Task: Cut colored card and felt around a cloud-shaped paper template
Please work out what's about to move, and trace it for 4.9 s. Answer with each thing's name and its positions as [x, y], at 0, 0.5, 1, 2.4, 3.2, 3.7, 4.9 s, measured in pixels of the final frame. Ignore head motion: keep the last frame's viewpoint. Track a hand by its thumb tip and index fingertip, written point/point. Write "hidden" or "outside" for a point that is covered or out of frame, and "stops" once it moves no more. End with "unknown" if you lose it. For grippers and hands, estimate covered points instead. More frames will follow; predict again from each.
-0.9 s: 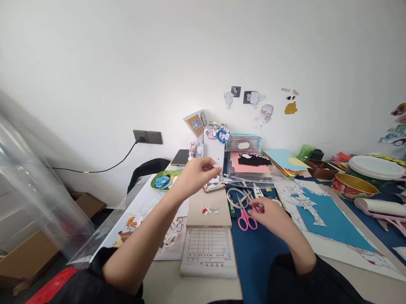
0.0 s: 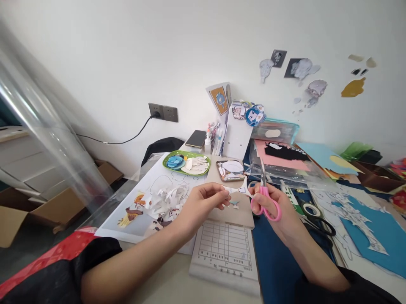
pink-handled scissors: [265, 193] [265, 195] [255, 218] [250, 224] [252, 225] [254, 226] [255, 228]
small white paper cutout: [236, 191] [241, 192] [227, 184] [231, 199] [230, 199] [230, 205] [231, 207]
left hand: [232, 192]/[231, 197] [242, 204]/[238, 207] [231, 189]/[230, 195] [237, 199]/[233, 207] [236, 201]/[232, 206] [237, 205]/[232, 209] [236, 206]/[234, 209]
right hand: [250, 192]/[255, 197] [248, 199]/[253, 192] [239, 229]/[244, 224] [238, 237]/[235, 231] [242, 236]/[237, 236] [247, 241]/[242, 240] [242, 237]/[241, 239]

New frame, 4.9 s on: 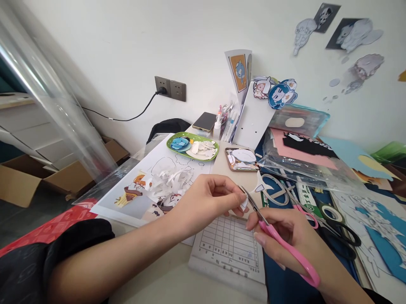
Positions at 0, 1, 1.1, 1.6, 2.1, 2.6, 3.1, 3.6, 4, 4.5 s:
pink-handled scissors: [268, 227] [265, 224] [264, 225] [258, 218] [275, 205] [275, 201] [273, 201] [261, 220] stops
small white paper cutout: [245, 203] [244, 202] [243, 202] [238, 198] [234, 189] [247, 200] [251, 204] [238, 192] stops
left hand: [250, 201]/[246, 204] [249, 196]/[245, 203] [248, 196]/[244, 203] [244, 193]/[241, 198] [242, 187]/[238, 191] [252, 205]/[246, 212] [255, 205]/[250, 213] [248, 190]/[241, 198] [249, 192]/[240, 200] [249, 193]/[242, 200]
right hand: [251, 235]/[249, 238] [251, 237]/[248, 236] [252, 236]/[247, 235] [250, 231]/[247, 228] [258, 206]/[258, 210] [255, 199]/[257, 200] [254, 200]/[258, 204] [243, 228]/[246, 225] [244, 227]/[246, 227] [245, 228]/[245, 229]

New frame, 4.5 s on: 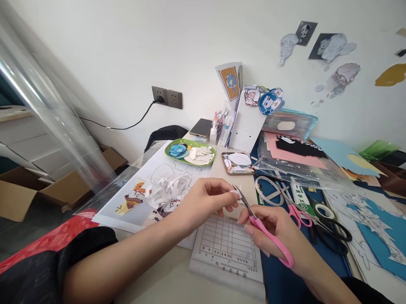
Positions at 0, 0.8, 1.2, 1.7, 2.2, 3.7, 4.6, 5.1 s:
pink-handled scissors: [256, 221] [256, 221] [258, 223] [258, 225] [258, 225] [255, 211] [256, 204] [260, 218]
small white paper cutout: [237, 194] [238, 195] [237, 198] [237, 200] [237, 201] [241, 201] [240, 198] [238, 196]
left hand: [244, 196]/[238, 202] [242, 194]/[238, 199] [243, 197]/[239, 204] [244, 199]/[239, 206] [242, 201]/[238, 207] [248, 205]/[248, 208] [248, 203]/[241, 202] [245, 196]/[240, 201]
right hand: [242, 229]/[243, 230] [247, 236]/[245, 231] [245, 234]/[246, 236] [245, 236]/[247, 237] [247, 236]/[244, 238] [243, 207]/[244, 204] [239, 203]/[244, 207] [247, 229]/[249, 228]

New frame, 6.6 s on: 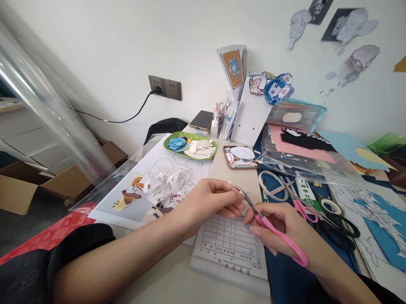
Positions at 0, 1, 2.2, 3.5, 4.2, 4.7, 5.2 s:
pink-handled scissors: [263, 221] [264, 223] [262, 221] [260, 221] [258, 219] [265, 206] [274, 194]
small white paper cutout: [240, 193] [242, 193] [243, 197] [242, 199] [240, 200] [244, 200] [249, 195]
left hand: [247, 196]/[246, 203] [249, 197]/[246, 205] [248, 195]/[244, 203] [246, 197]/[245, 203] [244, 197]/[243, 203] [248, 204]/[243, 205] [241, 199]/[239, 193]
right hand: [247, 229]/[247, 229] [250, 236]/[249, 233] [255, 237]/[247, 233] [256, 239]/[248, 235] [251, 233]/[248, 232] [249, 209]/[249, 210] [254, 193]/[259, 192]

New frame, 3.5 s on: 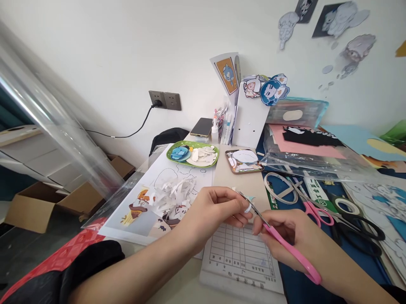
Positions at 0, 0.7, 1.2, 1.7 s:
pink-handled scissors: [270, 228] [267, 225] [272, 211] [281, 198]
small white paper cutout: [247, 206] [245, 207] [250, 207] [255, 201]
left hand: [251, 204]/[250, 210] [249, 204]/[249, 209] [254, 210]/[249, 212] [246, 206]/[244, 200]
right hand: [267, 247]/[258, 244] [261, 241]/[257, 241] [256, 216]/[256, 217] [259, 198]/[265, 197]

